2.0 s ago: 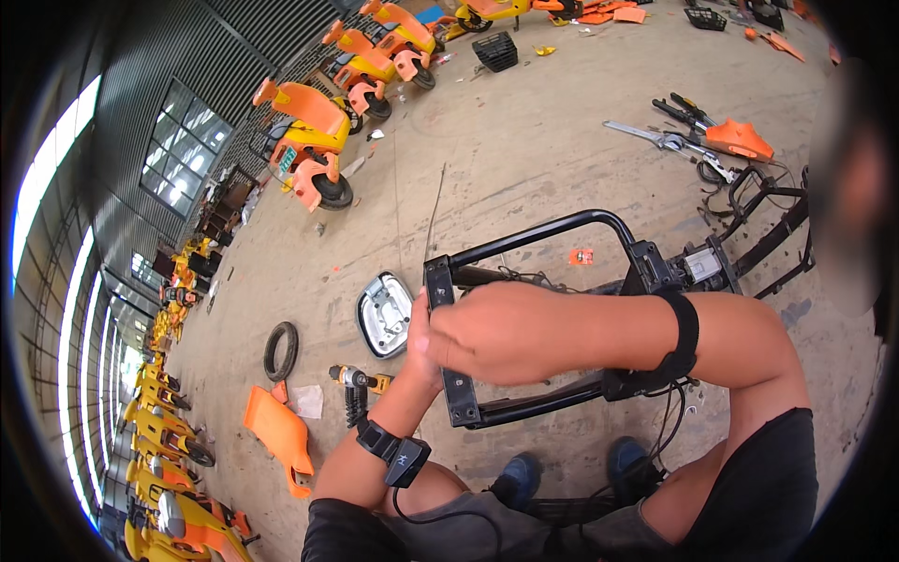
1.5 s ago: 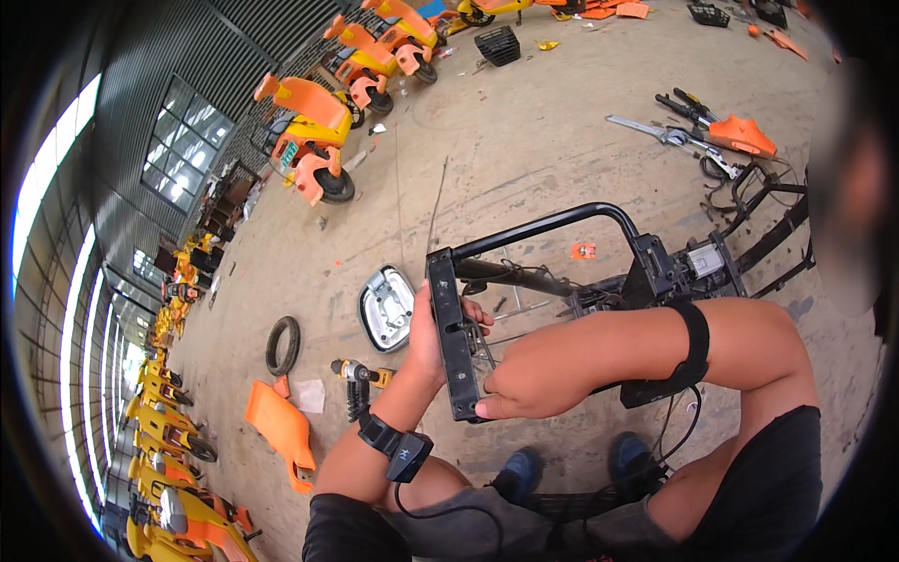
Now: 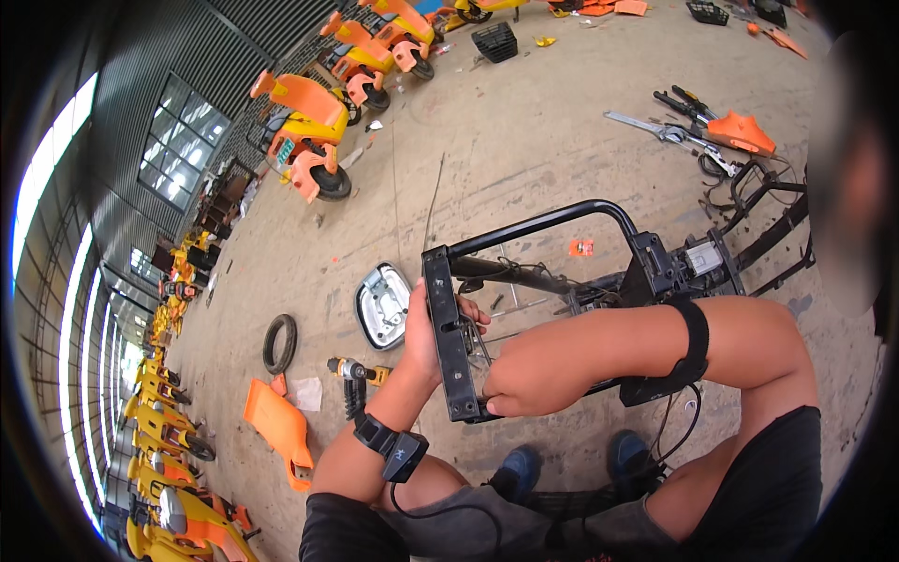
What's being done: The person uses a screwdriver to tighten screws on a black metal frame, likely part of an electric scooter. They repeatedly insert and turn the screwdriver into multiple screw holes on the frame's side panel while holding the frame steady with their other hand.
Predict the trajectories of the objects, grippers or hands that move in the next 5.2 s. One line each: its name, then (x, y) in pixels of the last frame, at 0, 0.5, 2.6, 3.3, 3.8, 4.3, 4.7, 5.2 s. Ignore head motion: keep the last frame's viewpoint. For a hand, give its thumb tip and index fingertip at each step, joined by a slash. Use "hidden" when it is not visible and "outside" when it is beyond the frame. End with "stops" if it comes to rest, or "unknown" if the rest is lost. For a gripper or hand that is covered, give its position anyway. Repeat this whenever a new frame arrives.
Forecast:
dark metal wrench: (486, 357) (501, 317) hidden (485, 359) (494, 320) (462, 303) (461, 304) (462, 289)
right hand: (494, 402)/(524, 395) (518, 344)/(547, 341) (471, 349)/(497, 338) (483, 409)/(524, 398) (510, 354)/(537, 343) (443, 273)/(472, 292) (440, 258)/(467, 276) (435, 231)/(455, 263)

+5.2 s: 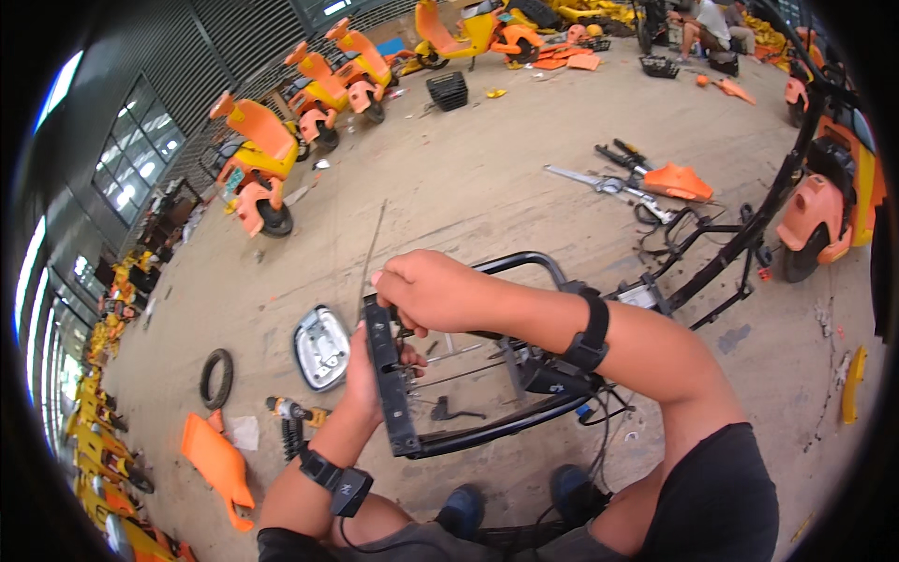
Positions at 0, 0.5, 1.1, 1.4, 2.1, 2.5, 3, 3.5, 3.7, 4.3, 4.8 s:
dark metal wrench: (400, 333) (408, 357) (418, 387) (428, 397) (441, 362) (435, 370) (427, 380) (420, 391) (427, 393) (422, 345) hidden
right hand: (377, 278)/(395, 309) (382, 353)/(412, 355) (425, 433)/(456, 422) (435, 446)/(471, 434) (456, 391)/(484, 384) (388, 340)/(413, 359) (376, 371)/(410, 371) (421, 436)/(457, 424) (431, 445)/(471, 431) (440, 353)/(463, 358) (378, 348)/(406, 353)

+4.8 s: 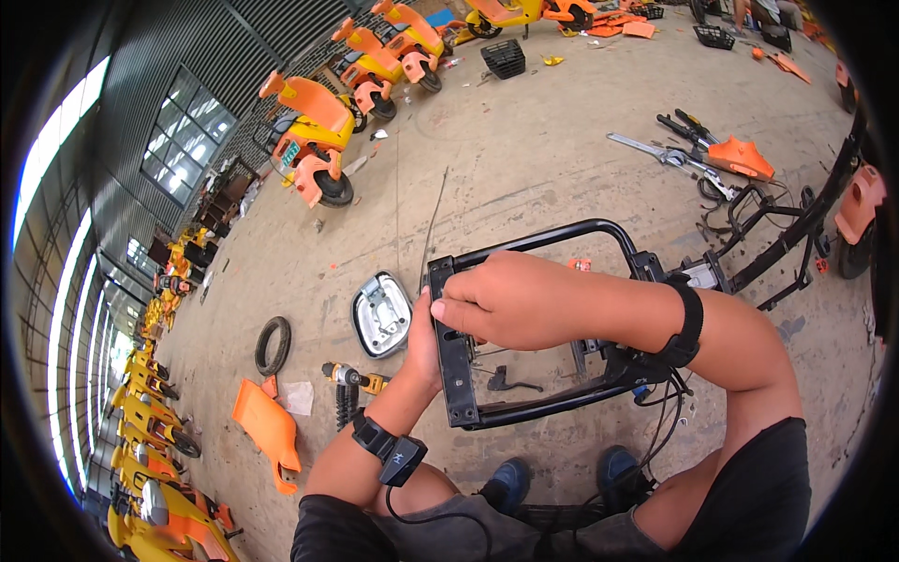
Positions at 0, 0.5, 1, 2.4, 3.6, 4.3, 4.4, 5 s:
dark metal wrench: hidden hidden hidden (481, 363) (466, 318) (479, 305) (480, 306) (465, 298)
left hand: (421, 285)/(470, 292) (429, 286)/(481, 290) (426, 287)/(467, 286) (415, 288)/(458, 320) (418, 285)/(468, 308) stops
right hand: (444, 314)/(472, 320) (453, 351)/(485, 342) (452, 337)/(464, 330) (487, 416)/(510, 396) (487, 341)/(492, 338) (487, 281)/(486, 295) (485, 282)/(484, 296) (464, 254)/(461, 270)

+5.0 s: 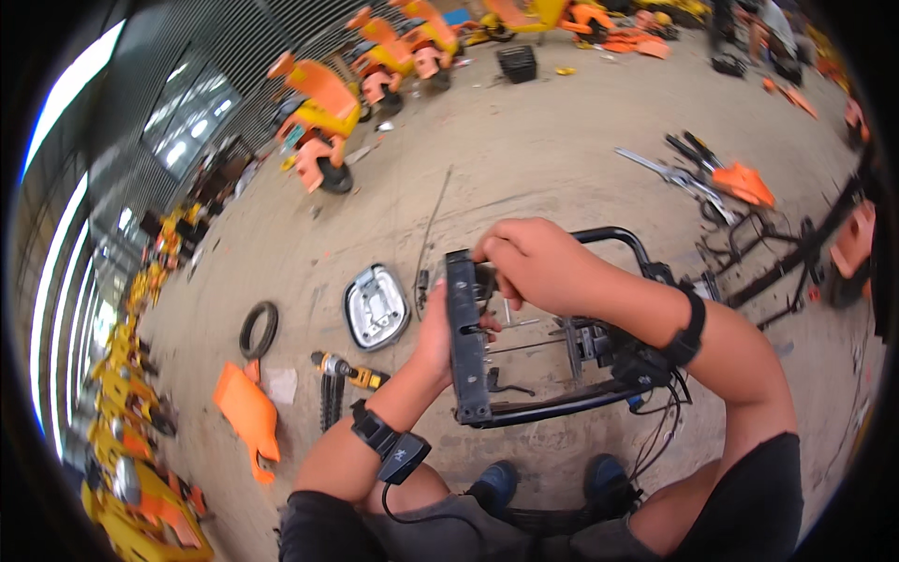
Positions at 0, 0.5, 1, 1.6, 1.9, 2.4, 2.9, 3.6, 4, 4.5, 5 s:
dark metal wrench: (487, 291) (489, 305) (511, 351) (514, 350) (496, 321) hidden hidden (505, 363) (500, 324) (496, 308) (491, 291)
left hand: (439, 276)/(483, 309) (453, 273)/(497, 289) (455, 266)/(498, 290) (438, 271)/(479, 303) (431, 273)/(473, 298) (437, 284)/(467, 281) (434, 277)/(476, 299) (433, 276)/(476, 315) (433, 275)/(476, 308) (438, 277)/(488, 292) (443, 277)/(489, 302)
right hand: (493, 246)/(485, 262) (499, 313)/(500, 311) (509, 394)/(536, 390) (526, 398)/(532, 386) (527, 355)/(525, 352) (454, 318)/(458, 312) (470, 375)/(490, 356) (514, 418)/(533, 402) (527, 365)/(527, 358) (483, 358)/(489, 347) (493, 247)/(495, 278)

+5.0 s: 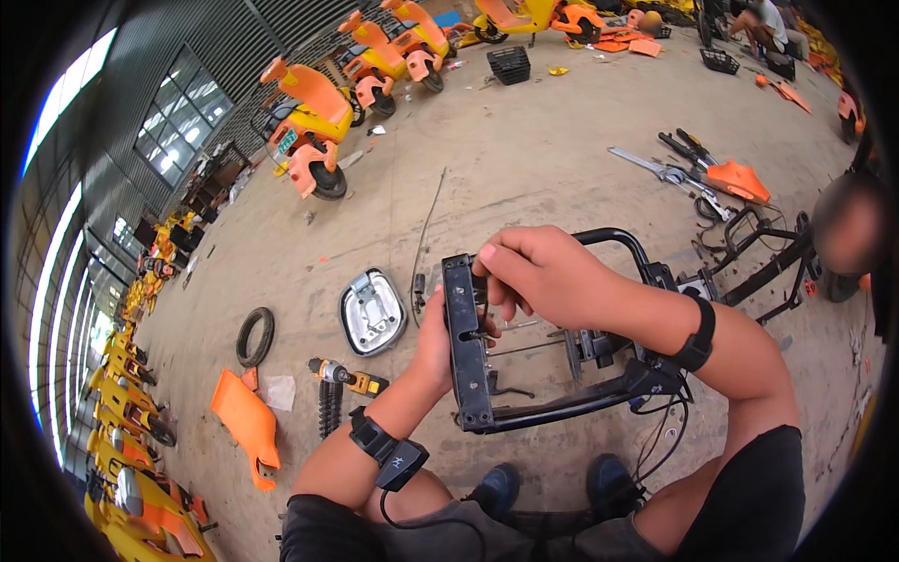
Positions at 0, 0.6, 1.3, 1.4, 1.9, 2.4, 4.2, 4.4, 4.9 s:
dark metal wrench: (485, 298) (482, 307) (500, 369) (502, 373) (511, 356) (497, 316) (502, 366) (502, 365) (515, 356)
right hand: (485, 254)/(488, 284) (482, 285)/(489, 302) (515, 417)/(535, 410) (515, 424)/(535, 415) (523, 410)/(544, 394) (511, 318)/(522, 325) (502, 420)/(537, 410) (503, 420)/(539, 410) (526, 404)/(557, 397)

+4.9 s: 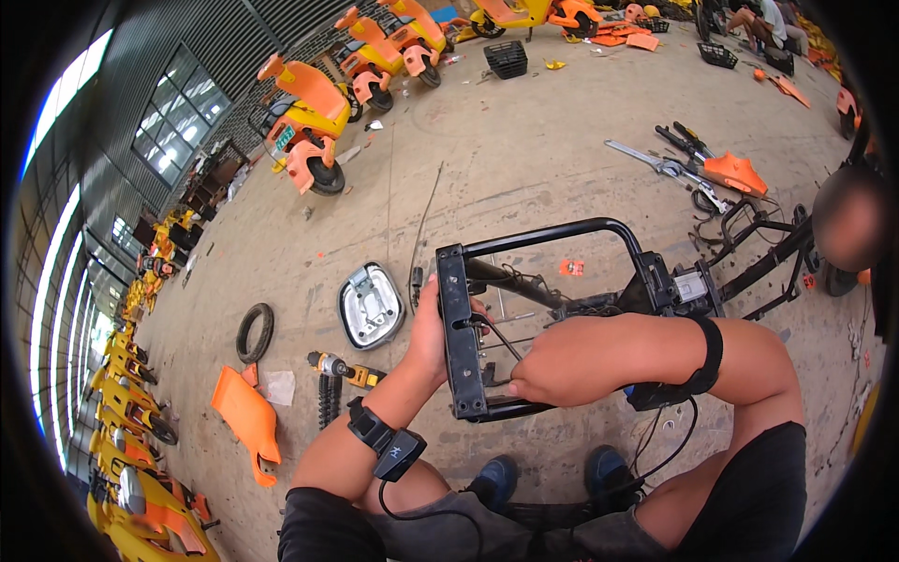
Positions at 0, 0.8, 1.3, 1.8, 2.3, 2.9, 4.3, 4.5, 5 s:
dark metal wrench: (508, 346) (495, 288) (475, 289) (473, 316) hidden hidden (499, 314) (509, 279) (501, 257)
left hand: (429, 274)/(477, 303) (428, 273)/(476, 300) (428, 274)/(477, 295) (428, 276)/(474, 302) (458, 259)/(504, 284) (486, 246)/(514, 265) (417, 282)/(460, 323) (415, 283)/(456, 327) (418, 269)/(471, 292)
right hand: (519, 392)/(551, 387) (502, 260)/(497, 285) (458, 233)/(472, 277) (471, 367)/(502, 358) (514, 403)/(547, 390) (513, 376)/(527, 371) (522, 308)/(509, 314) (531, 276)/(519, 280) (506, 244)/(517, 248)

